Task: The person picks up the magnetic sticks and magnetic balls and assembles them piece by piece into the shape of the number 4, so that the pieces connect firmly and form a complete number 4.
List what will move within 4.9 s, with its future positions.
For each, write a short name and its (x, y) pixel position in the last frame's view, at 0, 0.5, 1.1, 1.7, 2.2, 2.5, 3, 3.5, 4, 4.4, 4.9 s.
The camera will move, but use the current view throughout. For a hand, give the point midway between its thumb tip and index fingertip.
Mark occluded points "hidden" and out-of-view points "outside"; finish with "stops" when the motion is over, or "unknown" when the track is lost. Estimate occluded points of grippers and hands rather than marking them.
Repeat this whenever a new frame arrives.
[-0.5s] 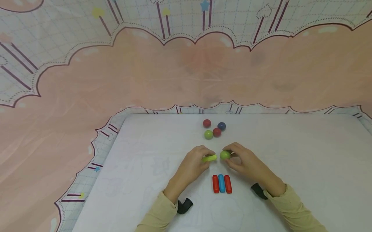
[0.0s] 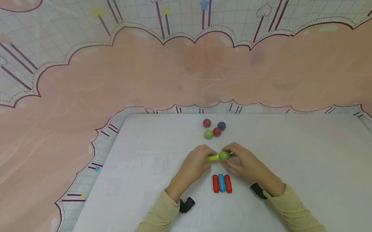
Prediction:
lime green magnetic stick: (212, 158) (212, 158) (213, 157) (216, 156) (217, 156) (219, 156) stops
green magnetic ball: (224, 155) (224, 156) (225, 155) (227, 155) (230, 154) (231, 154) stops
left hand: (210, 159) (210, 158) (210, 158) (211, 158) (208, 154) (206, 151) (204, 145) (203, 142) (203, 139) (203, 137) (205, 134)
right hand: (219, 158) (218, 158) (219, 158) (222, 157) (224, 156) (225, 156) (227, 156) stops

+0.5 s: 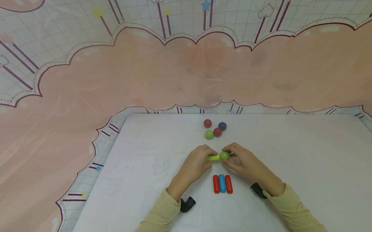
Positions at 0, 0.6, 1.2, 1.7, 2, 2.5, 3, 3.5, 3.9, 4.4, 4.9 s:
lime green magnetic stick: (213, 158) (214, 157) (216, 157) (218, 156) (220, 156) stops
green magnetic ball: (224, 156) (225, 156) (228, 155) (231, 155) (232, 155) stops
left hand: (211, 159) (211, 159) (211, 158) (208, 155) (207, 151) (205, 145) (204, 142) (204, 139) (204, 137) (206, 134) (208, 135)
right hand: (219, 158) (220, 158) (222, 157) (225, 156) (226, 156) (228, 156) stops

